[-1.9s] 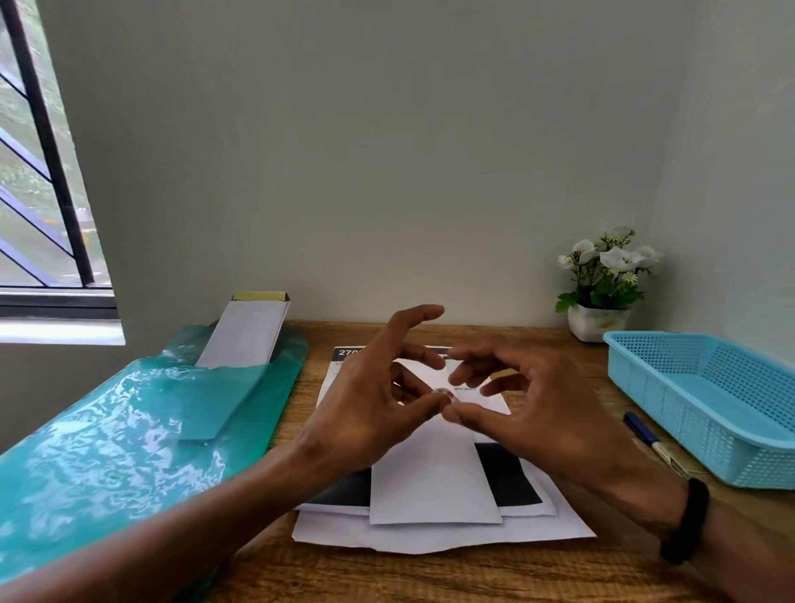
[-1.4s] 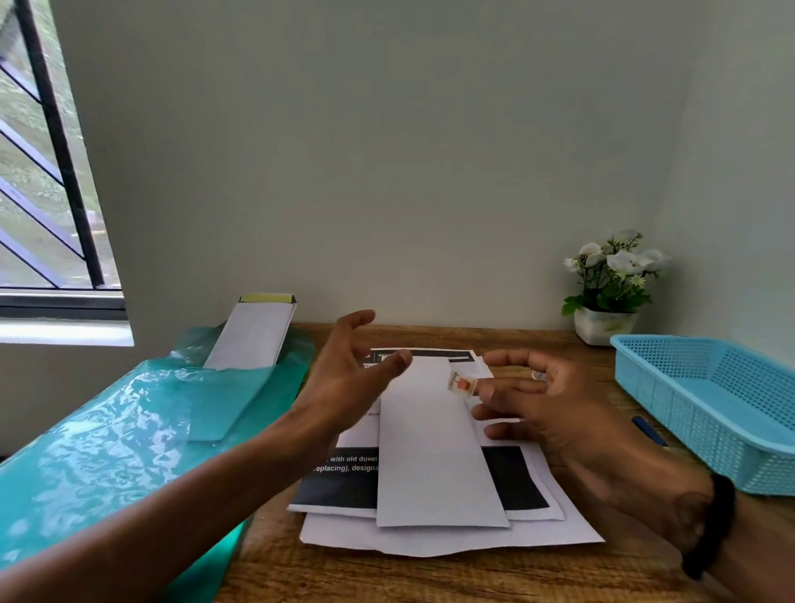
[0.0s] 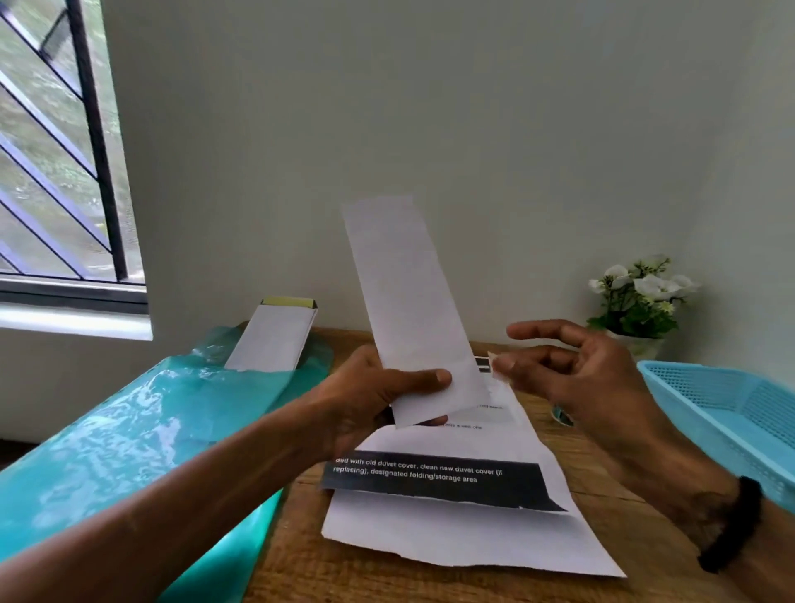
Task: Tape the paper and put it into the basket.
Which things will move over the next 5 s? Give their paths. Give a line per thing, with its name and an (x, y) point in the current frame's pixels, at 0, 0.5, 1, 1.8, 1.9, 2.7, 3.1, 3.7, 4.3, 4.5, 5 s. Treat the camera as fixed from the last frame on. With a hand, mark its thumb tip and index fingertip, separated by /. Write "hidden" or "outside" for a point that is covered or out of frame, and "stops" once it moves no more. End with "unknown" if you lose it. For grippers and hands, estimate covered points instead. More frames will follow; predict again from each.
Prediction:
white envelope: (410, 308) (426, 318) (422, 321) (418, 308) (416, 304) (429, 294) (424, 285) (419, 300) (405, 323) (400, 315) (446, 285)
small printed piece of tape: (493, 362) (469, 407) (470, 412) (468, 406) (468, 404) (475, 393) (473, 383) (471, 392) (473, 399) (462, 391) (423, 381)
left hand: (443, 383)/(447, 366) (456, 386)/(453, 364) (456, 404)/(452, 374) (452, 398)/(445, 369) (454, 396)/(445, 366) (457, 387)/(451, 361) (460, 403)/(443, 369) (454, 389)/(434, 365) (392, 337)/(394, 314) (380, 315)/(381, 293) (435, 263)/(433, 266)
right hand: (498, 366)/(510, 333) (475, 400)/(490, 370) (475, 401)/(489, 370) (467, 403)/(480, 358) (466, 405)/(479, 351) (488, 389)/(495, 360) (492, 396)/(501, 355) (489, 404)/(495, 364) (494, 410)/(497, 369) (515, 378)/(513, 347) (511, 162)/(493, 96)

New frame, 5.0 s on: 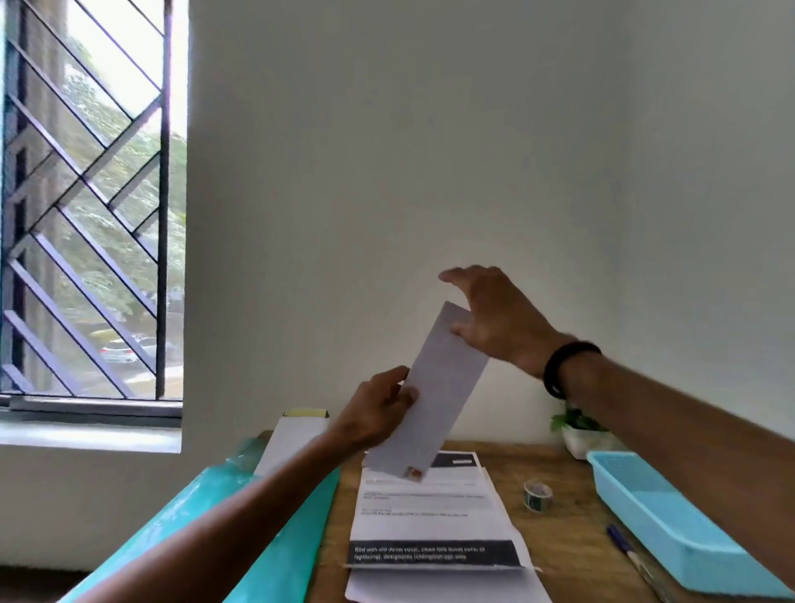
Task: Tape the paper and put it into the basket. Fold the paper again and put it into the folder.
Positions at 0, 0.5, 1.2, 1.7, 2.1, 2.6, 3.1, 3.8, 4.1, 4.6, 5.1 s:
white envelope: (432, 393) (544, 417) (695, 440) (765, 525) (743, 519) (698, 514) stops
small printed piece of tape: (414, 474) (500, 464) (636, 448) hidden hidden hidden hidden hidden hidden hidden hidden
printed sheet with black bands, headed 2703: (429, 507) (429, 507) (429, 507) (429, 507) (429, 507) (429, 507) (429, 507) (415, 495) (419, 491) (427, 494) (436, 518)
left hand: (418, 385)/(417, 385) (529, 412)/(515, 381) outside outside outside (687, 511)/(676, 488) (373, 456)/(371, 432) (384, 462)/(367, 440) (377, 453)/(382, 454) (378, 438)/(380, 436) (387, 460)/(394, 455)
right hand: (458, 324)/(445, 285) (629, 388)/(614, 386) outside outside outside (726, 479)/(753, 492) (454, 459)/(463, 460) (439, 497)/(444, 470) (440, 493)/(454, 437) (474, 453)/(481, 438) (493, 473)/(477, 463)

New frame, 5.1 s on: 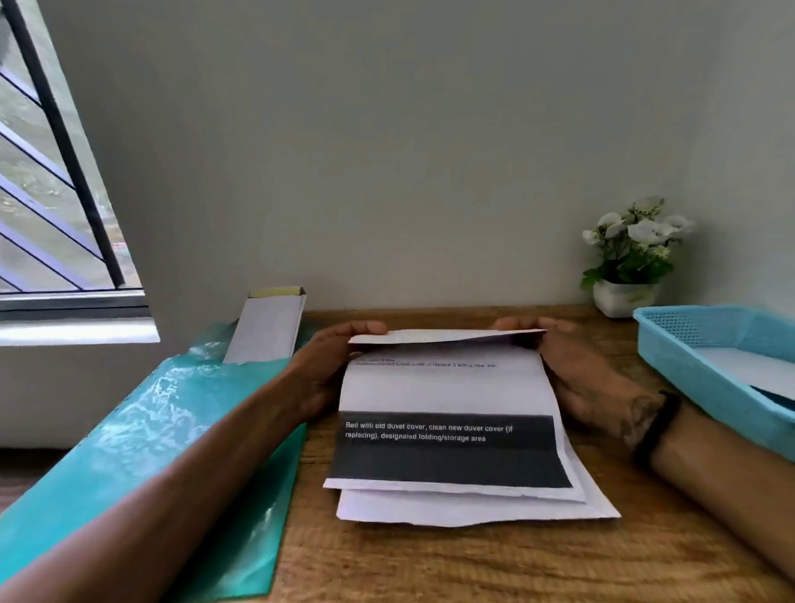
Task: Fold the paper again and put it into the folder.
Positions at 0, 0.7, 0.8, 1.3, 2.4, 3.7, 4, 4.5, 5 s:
printed sheet with black bands, headed 2703: (447, 404) (450, 369) (448, 351) (456, 353) (445, 344) (450, 334) (443, 314) (426, 299) (429, 317)
left hand: (383, 339)/(391, 332) (392, 337)/(395, 334) (389, 345)/(391, 338) (399, 344)/(389, 313) (386, 314)/(391, 321) (408, 343)/(435, 320) (381, 320)/(393, 300) (372, 317)/(374, 279) (375, 358)/(421, 275)
right hand: (515, 344)/(495, 334) (494, 337)/(504, 305) (499, 332)/(503, 309) (523, 333)/(499, 316) (502, 332)/(501, 314) (469, 340)/(462, 325) (506, 325)/(501, 314) (517, 315)/(508, 292) (464, 332)/(484, 292)

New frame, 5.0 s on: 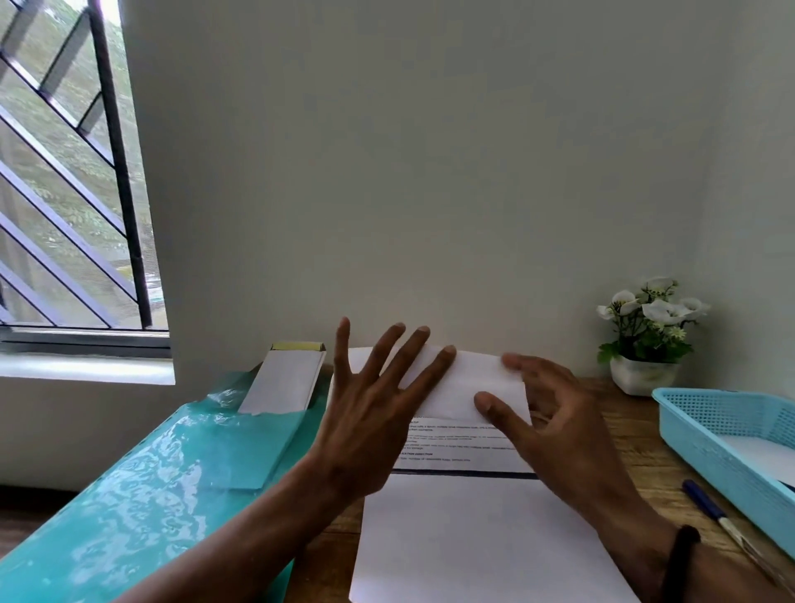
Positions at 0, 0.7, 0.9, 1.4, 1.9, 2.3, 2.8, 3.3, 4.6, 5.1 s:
printed sheet with black bands, headed 2703: (447, 383) (458, 416) (456, 445) (455, 445) (453, 445) (456, 444) (454, 447) (453, 439) (469, 380) (467, 405)
white envelope with yellow flap: (282, 384) (282, 384) (270, 377) (252, 381) (255, 378) (261, 380) (248, 332) (333, 182) (260, 413) (268, 418)
left hand: (390, 420)/(441, 341) (306, 369)/(272, 355) (314, 380)/(264, 371) (293, 383)/(249, 347) (290, 382)/(249, 364) (258, 360)/(259, 362) (251, 314)/(254, 311) (311, 209)/(321, 226) (328, 334)/(325, 363) (345, 345)/(339, 369)
right hand: (483, 402)/(502, 361) (497, 427)/(507, 392) (490, 448)/(501, 388) (491, 448)/(501, 392) (488, 447)/(501, 390) (487, 448)/(500, 390) (491, 453)/(501, 416) (496, 435)/(507, 412) (499, 401)/(509, 390) (507, 430)/(498, 394)

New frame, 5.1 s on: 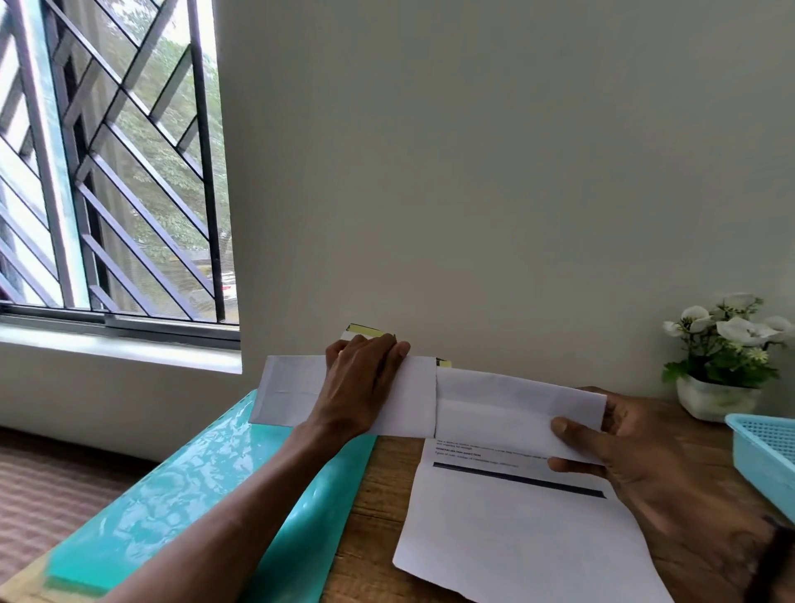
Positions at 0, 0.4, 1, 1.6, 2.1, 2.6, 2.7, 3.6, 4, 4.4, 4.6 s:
printed sheet with black bands, headed 2703: (517, 412) (531, 407) (520, 396) (505, 389) hidden hidden hidden hidden hidden hidden hidden
white envelope with yellow flap: (354, 394) (373, 388) (381, 387) (376, 385) (411, 390) (430, 405) (434, 404) (591, 566) (626, 583) (580, 551) (558, 551)
left hand: (399, 345)/(392, 368) (445, 402)/(431, 347) (452, 428)/(439, 345) (456, 425)/(438, 340) (482, 435)/(466, 346) (503, 441)/(496, 353) (512, 448)/(501, 351) (527, 416)/(528, 419) (535, 418)/(532, 416) (523, 371)/(532, 414) (509, 399)/(509, 420)
right hand: (558, 439)/(549, 404) (555, 421)/(558, 403) (555, 408)/(567, 389) (542, 426)/(545, 417) (503, 438)/(502, 417) (496, 446)/(489, 426) (508, 433)/(499, 422) (552, 421)/(546, 417) (561, 417)/(566, 403) (561, 381)/(545, 389) (544, 405)/(552, 384)

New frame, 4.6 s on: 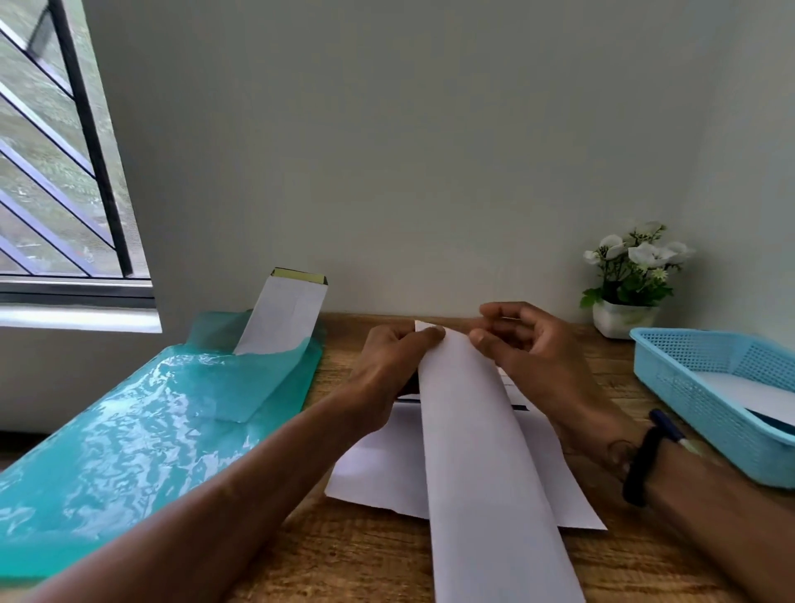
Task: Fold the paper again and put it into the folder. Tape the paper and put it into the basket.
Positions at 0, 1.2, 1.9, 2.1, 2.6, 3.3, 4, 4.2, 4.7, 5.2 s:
white envelope with yellow flap: (484, 460) (460, 462) (455, 431) (457, 424) stops
small tape roll: (568, 375) (568, 375) (568, 375) (566, 377) (492, 306) (473, 308) (482, 312) (482, 315) (477, 319) (475, 321)
left hand: (442, 330)/(442, 350) (433, 321)/(429, 346) (466, 370)/(457, 364) (464, 370)/(455, 365) (491, 318)/(479, 313) (465, 324)/(468, 290) (468, 318)/(464, 303) (463, 317)/(462, 307) (461, 321)/(452, 326) (432, 304)/(431, 315)
right hand: (475, 332)/(483, 312) (475, 343)/(473, 335) (537, 336)/(540, 317) (557, 397)/(546, 346) (478, 332)/(487, 293) (488, 324)/(486, 298) (486, 321)/(478, 320) (484, 321)/(479, 321) (485, 329)/(473, 330) (482, 328)/(471, 325)

